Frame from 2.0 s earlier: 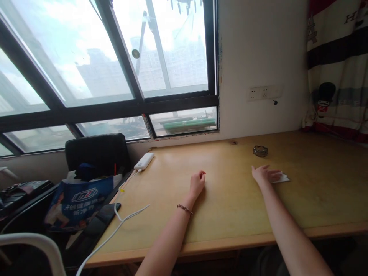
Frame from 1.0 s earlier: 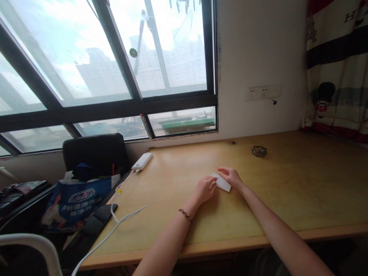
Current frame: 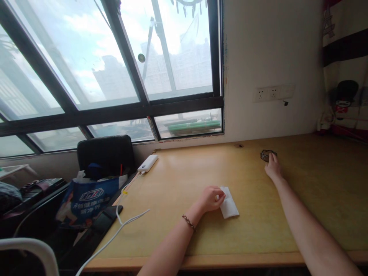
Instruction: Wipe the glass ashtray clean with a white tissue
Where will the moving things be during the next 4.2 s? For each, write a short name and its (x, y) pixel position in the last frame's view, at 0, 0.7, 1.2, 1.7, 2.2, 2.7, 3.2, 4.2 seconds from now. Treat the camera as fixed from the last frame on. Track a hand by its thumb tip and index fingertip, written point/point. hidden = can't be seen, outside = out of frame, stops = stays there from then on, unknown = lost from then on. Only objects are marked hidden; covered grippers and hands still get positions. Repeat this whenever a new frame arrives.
glass ashtray: (268, 156) (269, 159) (268, 159) (243, 159) (208, 173) (174, 172) (176, 171) (176, 166)
left hand: (224, 197)/(224, 201) (226, 197)/(228, 199) (223, 191)/(225, 194) (220, 186)/(224, 180) (213, 181)/(210, 174) (180, 177)/(180, 173) (180, 177)/(179, 174) (180, 175)/(181, 166)
right hand: (267, 163)/(270, 154) (266, 163)/(268, 160) (264, 162)/(266, 160) (241, 166)/(241, 162) (215, 183)/(210, 173) (214, 188)/(209, 180) (215, 187)/(211, 179) (214, 187)/(211, 185)

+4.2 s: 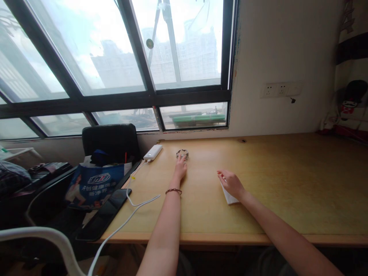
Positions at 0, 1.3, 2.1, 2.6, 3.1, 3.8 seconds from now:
white tissue: (230, 193) (176, 192) stops
black smartphone: (117, 201) (117, 201) (117, 201) (112, 204) (88, 197) (113, 191)
left hand: (186, 164)/(187, 155) (186, 205)/(183, 194) (111, 227)/(86, 222) (122, 206)/(107, 202) (99, 204)/(69, 196) (125, 200)/(94, 186)
right hand: (220, 175)/(217, 173) (232, 171)/(229, 172) (241, 171)/(237, 171) (242, 171)/(238, 171) (248, 171)/(244, 170) (276, 177)/(273, 175)

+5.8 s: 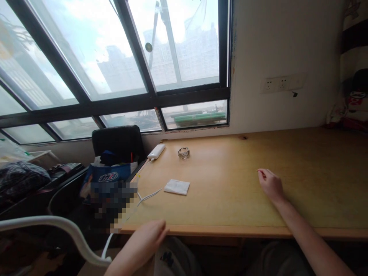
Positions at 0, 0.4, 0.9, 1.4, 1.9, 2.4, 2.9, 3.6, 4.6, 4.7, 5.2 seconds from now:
left hand: (167, 227)/(162, 235) (219, 161)/(222, 164) (224, 166)/(229, 170) (221, 165)/(228, 171) (223, 165)/(227, 171) (223, 165)/(225, 172) (223, 165)/(224, 172) (224, 165)/(224, 173) (221, 165)/(223, 174) (220, 166)/(221, 173) (196, 163)/(185, 163)
right hand: (260, 172)/(258, 173) (228, 161)/(227, 173) (221, 164)/(220, 179) (217, 167)/(218, 181) (218, 167)/(219, 181) (218, 167)/(218, 180) (218, 167)/(216, 178) (218, 167)/(216, 178) (218, 166)/(216, 178) (218, 166)/(217, 178) (220, 165)/(220, 178)

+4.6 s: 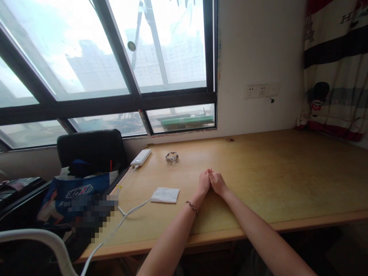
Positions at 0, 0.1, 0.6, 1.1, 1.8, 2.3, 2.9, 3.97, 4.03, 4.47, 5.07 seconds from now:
white tissue: (165, 195) (165, 195) (165, 195) (193, 178) (203, 168) (209, 168) (209, 169) (216, 168) (213, 168) (212, 168) (219, 164)
glass ashtray: (172, 158) (172, 158) (172, 158) (172, 158) (172, 158) (172, 158) (172, 158) (172, 158) (172, 158) (176, 158) (215, 159)
left hand: (212, 169)/(213, 177) (211, 169)/(212, 177) (185, 168)/(173, 169) (207, 172)/(208, 166) (202, 167)/(202, 171) (207, 166)/(209, 171) (199, 163)/(203, 165) (182, 165)/(181, 161) (179, 164)/(176, 160) (178, 165)/(176, 161) (210, 172)/(213, 164)
right hand: (209, 171)/(207, 182) (209, 171)/(208, 183) (210, 169)/(210, 182) (219, 164)/(214, 174) (218, 163)/(215, 170) (209, 169)/(208, 171) (217, 164)/(214, 165) (220, 167)/(220, 166) (218, 168)/(218, 167) (216, 167)/(215, 168) (219, 162)/(218, 158)

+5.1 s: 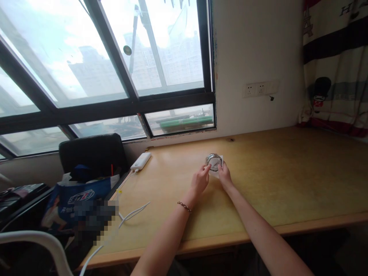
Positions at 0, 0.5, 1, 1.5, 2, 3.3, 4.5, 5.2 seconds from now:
white tissue: (216, 167) (211, 166) (211, 170) (213, 170) (211, 169) (210, 171) hidden (213, 178)
glass ashtray: (213, 162) (208, 165) (204, 167) (209, 170) (204, 167) (203, 168) (212, 169) (208, 173)
left hand: (209, 174)/(213, 166) (208, 171)/(208, 171) (211, 173)/(206, 168) (209, 172)/(208, 175) (205, 169)/(205, 170) (203, 168)/(204, 172) (214, 174)/(215, 169) (197, 167)/(208, 168)
right hand: (218, 164)/(217, 159) (220, 162)/(215, 160) (212, 169)/(210, 166) (216, 167)/(216, 169) (214, 166)/(210, 166) (210, 174)/(208, 170) unknown

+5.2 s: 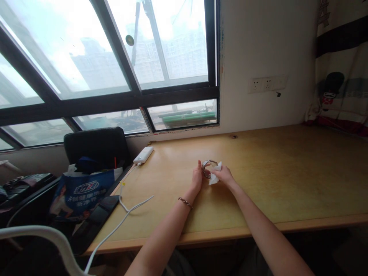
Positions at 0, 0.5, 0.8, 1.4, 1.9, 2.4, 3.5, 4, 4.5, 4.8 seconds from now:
white tissue: (215, 174) (217, 171) (217, 171) (216, 172) (216, 172) (219, 171) (220, 167) (223, 163) (210, 169) (208, 168)
glass ashtray: (210, 169) (214, 164) (213, 165) (212, 166) (212, 173) (214, 169) (216, 163) (221, 162) (210, 165) (214, 165)
left hand: (200, 162)/(210, 164) (212, 167)/(217, 167) (207, 164)/(214, 167) (212, 167)/(214, 166) (210, 169)/(213, 174) (213, 170)/(216, 168) (214, 169)/(212, 166) (219, 170)/(215, 164) (211, 169)/(212, 169) (207, 168)/(205, 168)
right hand: (213, 170)/(213, 172) (215, 167)/(218, 167) (217, 164)/(220, 160) (216, 167)/(218, 164) (215, 168)/(217, 159) (216, 164)/(217, 162) (213, 166)/(211, 164) (220, 161)/(219, 161) (214, 165)/(215, 160) (217, 163)/(219, 163)

